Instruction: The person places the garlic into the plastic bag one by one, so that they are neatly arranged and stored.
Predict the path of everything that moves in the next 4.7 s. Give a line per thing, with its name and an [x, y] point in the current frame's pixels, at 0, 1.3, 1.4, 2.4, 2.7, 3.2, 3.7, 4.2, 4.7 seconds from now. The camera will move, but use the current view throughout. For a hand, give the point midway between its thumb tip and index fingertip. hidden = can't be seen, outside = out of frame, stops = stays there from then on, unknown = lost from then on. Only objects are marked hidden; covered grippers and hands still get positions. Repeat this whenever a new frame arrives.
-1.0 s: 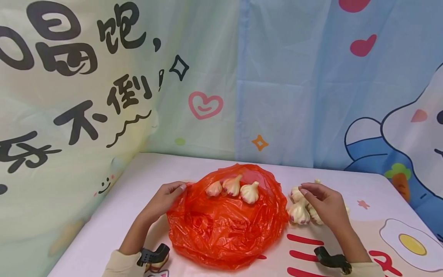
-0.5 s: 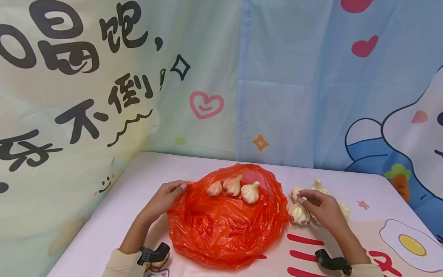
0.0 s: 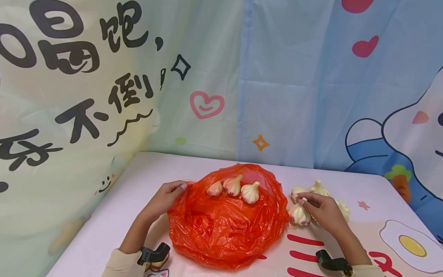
white garlic bulb with purple marks: [300, 214] [300, 210] [300, 210] [292, 198] [285, 195] [274, 192] [261, 192] [253, 192] [242, 193]
right hand: [300, 196] [303, 192] [304, 191] [300, 180] [293, 178] [282, 174] [269, 175] [260, 176] [249, 176]

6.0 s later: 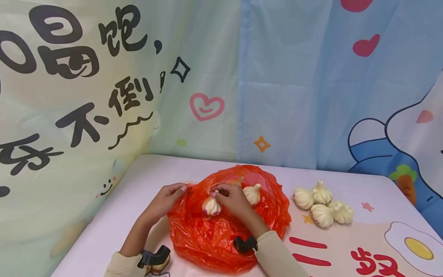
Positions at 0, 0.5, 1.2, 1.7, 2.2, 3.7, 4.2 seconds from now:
right hand: [217, 190] [213, 193] [220, 187] [233, 193] [242, 200] [302, 216] [326, 217]

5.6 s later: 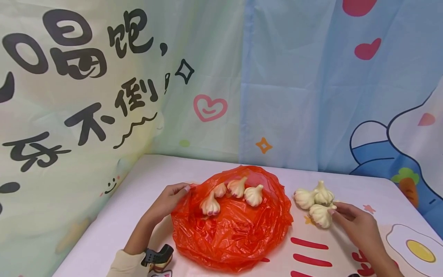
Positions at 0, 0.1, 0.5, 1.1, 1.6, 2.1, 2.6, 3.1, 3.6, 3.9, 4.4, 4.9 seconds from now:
white garlic bulb: [320, 215] [320, 215] [315, 214] [313, 213] [310, 208] [304, 200] [292, 197] [280, 200] [265, 201] [257, 198] [248, 197] [240, 196]
right hand: [333, 205] [331, 203] [326, 201] [324, 198] [321, 193] [317, 187] [305, 183] [292, 184] [275, 185] [266, 184] [255, 182] [248, 181]

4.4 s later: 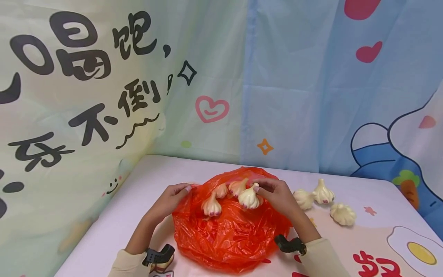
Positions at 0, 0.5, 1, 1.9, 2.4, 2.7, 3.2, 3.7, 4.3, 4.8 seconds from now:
white garlic bulb: [249, 198] [242, 196] [235, 200] [231, 204] stops
right hand: [257, 183] [250, 182] [242, 185] [239, 190] [241, 188] [246, 186] [259, 182] [288, 172] [320, 178] [322, 182]

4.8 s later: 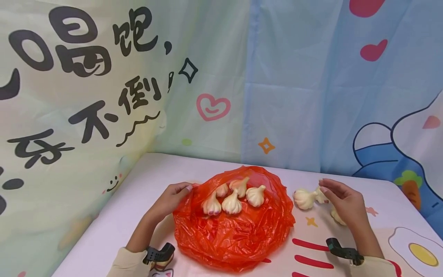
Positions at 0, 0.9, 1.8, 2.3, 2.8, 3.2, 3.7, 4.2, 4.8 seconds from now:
white garlic bulb: [304, 199] [304, 199] [303, 199] [301, 199] [301, 193] [301, 189] [285, 190] [270, 198] [255, 208]
right hand: [324, 182] [312, 184] [310, 189] [311, 188] [312, 183] [313, 179] [297, 180] [280, 186] [263, 197]

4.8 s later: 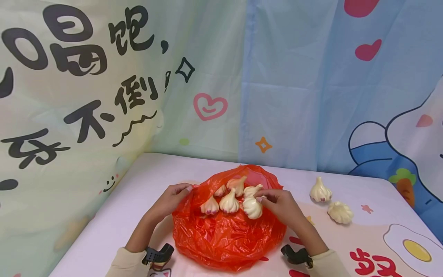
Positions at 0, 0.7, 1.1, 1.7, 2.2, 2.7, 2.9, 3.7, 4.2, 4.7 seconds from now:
right hand: [260, 195] [257, 199] [262, 194] [285, 182] [313, 185] [338, 186] [339, 190] [334, 200] [340, 198] [346, 195]

